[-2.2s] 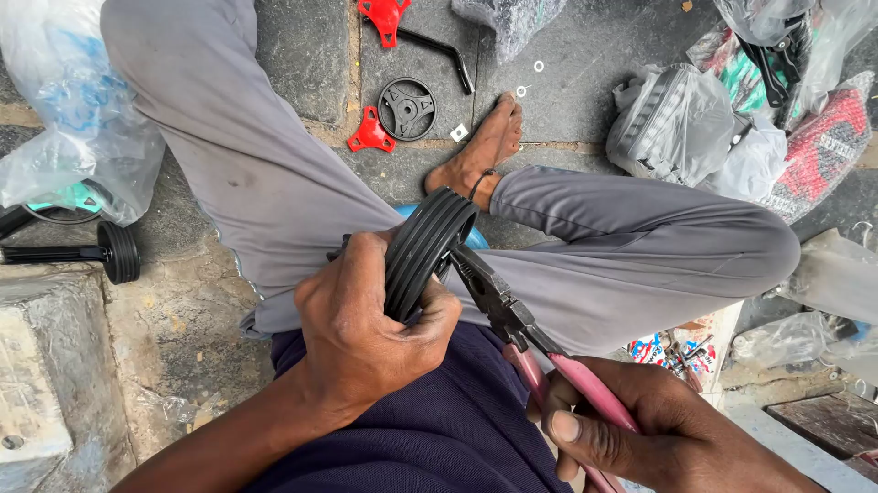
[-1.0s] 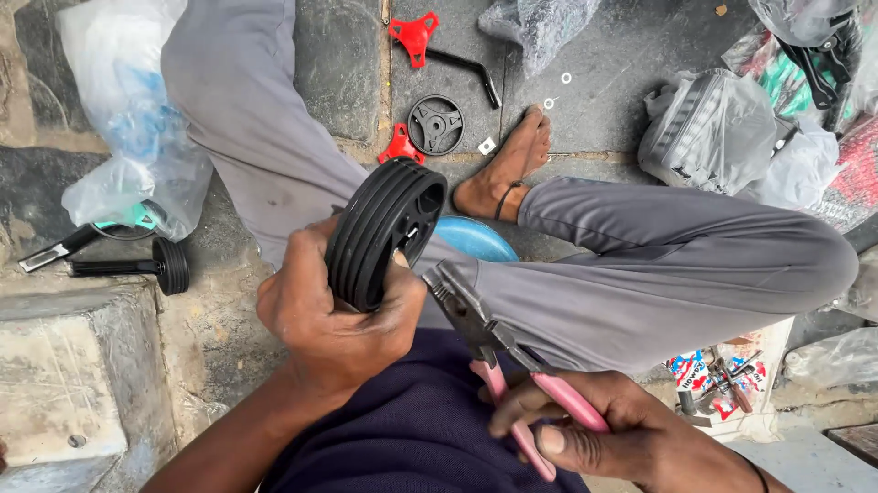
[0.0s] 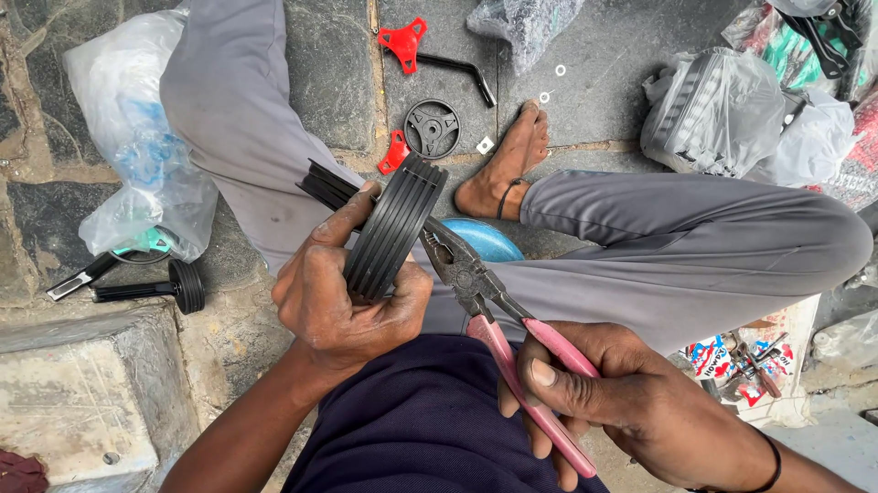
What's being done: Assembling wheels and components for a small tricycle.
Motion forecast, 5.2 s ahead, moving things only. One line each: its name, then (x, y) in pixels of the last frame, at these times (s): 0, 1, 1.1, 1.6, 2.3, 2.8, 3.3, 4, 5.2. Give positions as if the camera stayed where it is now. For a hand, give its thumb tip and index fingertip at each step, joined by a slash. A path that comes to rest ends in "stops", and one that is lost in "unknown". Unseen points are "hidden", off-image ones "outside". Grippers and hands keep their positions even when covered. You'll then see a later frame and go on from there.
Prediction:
pink-handled pliers: (480, 294) (462, 247) (465, 244) (461, 205) (450, 294) (464, 299) (468, 326) (412, 114) (426, 93)
black wheel with attached bracket: (395, 226) (355, 171) (361, 173) (380, 152) (401, 173) (419, 196) (415, 219) (203, 242) (305, 271)
red three-pointed hub cap: (394, 153) (394, 153) (394, 153) (394, 153) (394, 153) (394, 153) (394, 153) (394, 153) (426, 291)
left hand: (392, 242)/(358, 267) (359, 193)/(328, 183) (369, 190)/(333, 182) (376, 170)/(342, 167) (387, 222)/(363, 191) (407, 240)/(383, 213) (410, 269)/(375, 238) (174, 236)/(180, 223) (277, 322)/(329, 246)
right hand: (534, 369)/(515, 406) (478, 325)/(463, 297) (477, 322)/(476, 315) (493, 303)/(506, 268) (591, 457)/(423, 363) (576, 442)/(481, 390) (593, 458)/(501, 401) (416, 163)/(417, 139) (412, 306)/(422, 277)

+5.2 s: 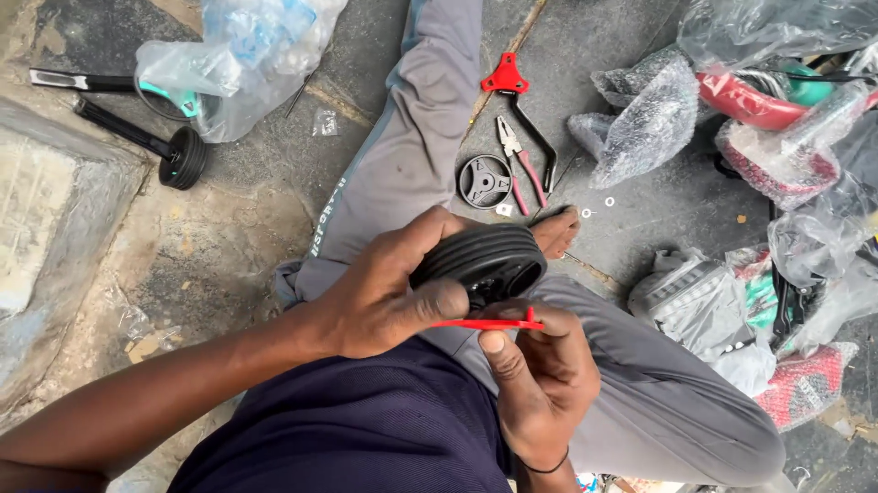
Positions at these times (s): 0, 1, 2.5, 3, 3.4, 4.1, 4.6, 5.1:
black wheel with attached bracket: (477, 267) (467, 299) (431, 376) (427, 378) (463, 315) (454, 320) (456, 328) (453, 301)
red three-pointed hub cap: (483, 323) (472, 330) (442, 397) (452, 366) (461, 342) (454, 341) (452, 343) (435, 325)
left hand: (457, 302)/(486, 253) (452, 374)/(470, 277) (467, 446)/(428, 372) (467, 423)/(434, 366) (457, 378)/(435, 300) (463, 363)/(459, 308) (476, 371)/(460, 323) (463, 356)/(457, 280)
right hand: (490, 336)/(510, 317) (515, 314)/(555, 275) (450, 408)/(451, 342) (445, 394)/(444, 342) (491, 356)/(512, 281) (466, 352)/(486, 340) (469, 344)/(483, 306) (490, 327)/(503, 285)

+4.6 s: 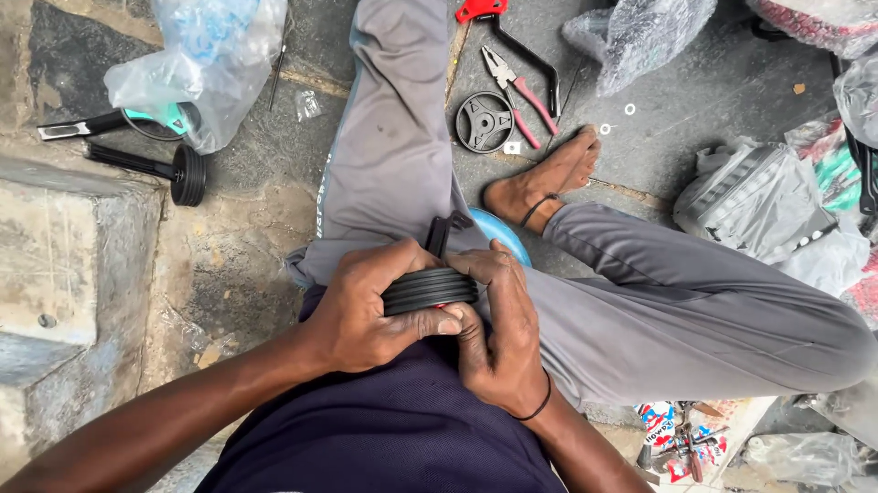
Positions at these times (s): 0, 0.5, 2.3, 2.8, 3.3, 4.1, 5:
black wheel with attached bracket: (429, 290) (414, 261) (456, 265) hidden hidden hidden hidden
red three-pointed hub cap: (440, 307) (416, 293) (421, 291) hidden hidden hidden hidden
black bent metal bracket: (536, 60) (536, 60) (536, 60) (536, 60) (536, 60) (513, 50) (457, 59)
left hand: (458, 331)/(435, 285) (425, 318)/(407, 240) (477, 304)/(424, 269) unknown
right hand: (447, 304)/(455, 261) (467, 282)/(476, 235) (444, 285)/(445, 244) unknown

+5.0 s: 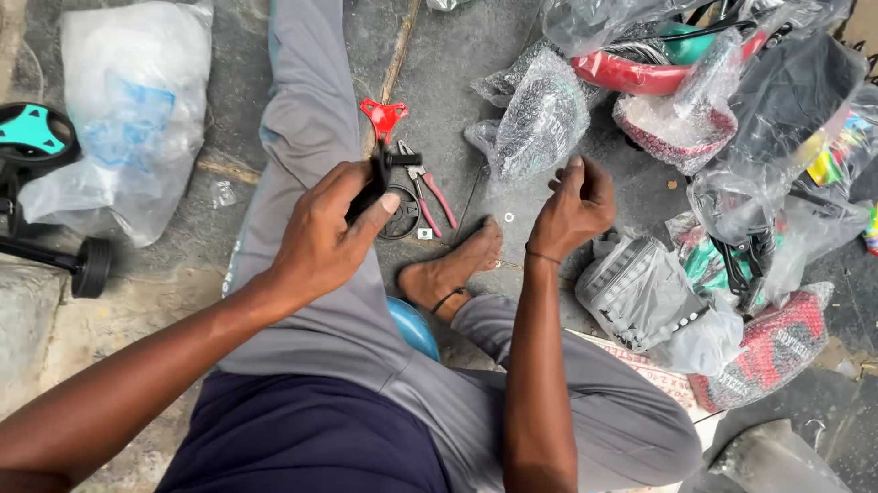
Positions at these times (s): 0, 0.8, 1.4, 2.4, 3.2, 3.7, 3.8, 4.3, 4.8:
black bent metal bracket: (373, 185) (295, 286) (226, 252) (264, 299) (275, 324) (305, 337) stops
black spoked wheel: (399, 214) (399, 214) (374, 194) (319, 245) (352, 248) (405, 273) (402, 278) stops
small metal washer: hidden (337, 241) (248, 204) hidden hidden hidden hidden hidden hidden
small metal washer: (509, 216) (509, 216) (509, 216) (509, 216) (458, 248) (363, 308) (368, 309) hidden hidden
left hand: (396, 201)/(382, 183) (321, 303)/(334, 277) (252, 240)/(257, 219) (316, 319)/(325, 265) (345, 315)/(351, 284) (384, 362)/(389, 312) (378, 366)/(382, 321) stops
right hand: (577, 162)/(571, 157) (336, 259)/(346, 223) (368, 227)/(370, 154) (545, 209)/(555, 200) (569, 172)/(568, 176) (417, 291)/(424, 278) (418, 293)/(427, 280) (420, 289)/(425, 277) (407, 286)/(415, 274)

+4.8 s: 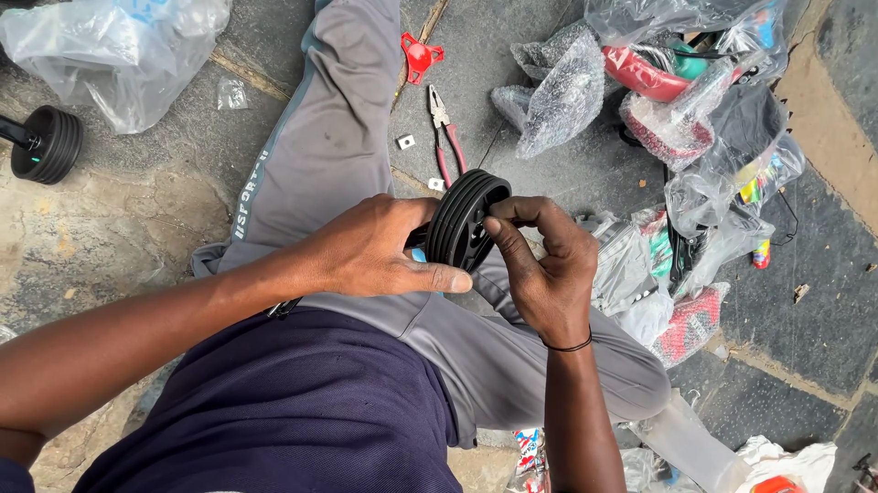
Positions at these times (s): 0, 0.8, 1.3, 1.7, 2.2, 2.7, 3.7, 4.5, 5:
pink-handled pliers: (443, 126) (443, 126) (443, 126) (443, 126) (443, 126) (443, 126) (533, 155) (545, 286) (507, 285)
black bent metal bracket: (350, 263) (345, 270) (347, 270) (347, 269) (347, 267) (385, 236) hidden (329, 205) (311, 214)
black spoked wheel: (466, 222) (463, 220) (469, 228) (467, 227) (463, 227) (444, 222) (420, 221) (451, 209) (441, 217)
small metal washer: hidden (473, 227) hidden hidden hidden (449, 227) (427, 225) (456, 216) (442, 222)
left hand: (458, 293)/(440, 253) (455, 274)/(443, 252) (449, 231)/(442, 258) (459, 266)/(448, 257) (457, 260)/(437, 257) (448, 248)/(423, 237) (433, 207)/(428, 201) (433, 170)/(423, 193) (447, 184)/(414, 193)
right hand: (489, 225)/(498, 215) (505, 225)/(513, 221) (499, 226)/(509, 221) (494, 230)/(497, 224) (511, 258)/(481, 229) (503, 163)/(506, 154) (493, 204)/(499, 204) (542, 347)/(570, 298) (524, 351)/(527, 301)

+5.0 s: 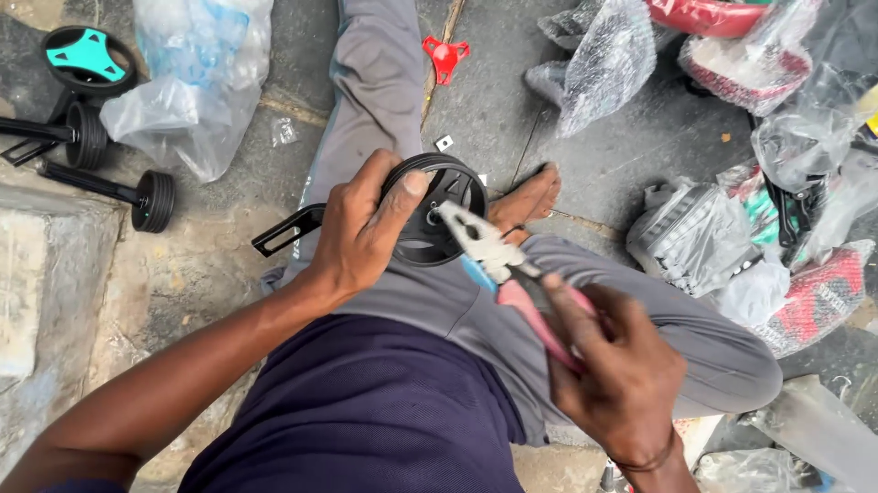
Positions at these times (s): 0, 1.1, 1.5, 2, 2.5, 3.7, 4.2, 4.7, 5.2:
pink-handled pliers: (510, 271) (569, 302) (532, 323) (602, 178) (585, 156) (506, 311) (510, 309) (509, 282) (510, 253)
black bent metal bracket: (295, 227) hidden hidden hidden hidden (401, 162) (402, 163) (394, 140) (367, 167)
black spoked wheel: (434, 210) (446, 207) (444, 208) (462, 205) (443, 225) (470, 217) (476, 224) (451, 184) (482, 166)
small metal washer: (435, 215) (451, 216) (447, 213) (465, 211) (448, 234) hidden hidden hidden hidden
thin metal cotter pin: hidden (459, 224) (458, 222) (475, 220) (458, 241) hidden hidden hidden hidden
left hand: (420, 175)/(403, 190) (440, 211)/(414, 188) (430, 205)/(407, 213) (443, 214)/(434, 153) (431, 231)/(434, 184) (463, 228)/(439, 210) (462, 230)/(447, 215) (449, 203)/(421, 177) (470, 194)/(458, 153)
right hand: (554, 342)/(537, 286) (550, 383)/(554, 381) (520, 410)/(526, 408) (507, 245)/(538, 242) (489, 247)/(523, 236) (511, 397)/(481, 379) (506, 385)/(506, 402) (512, 349)/(485, 334) (503, 325)/(530, 318)

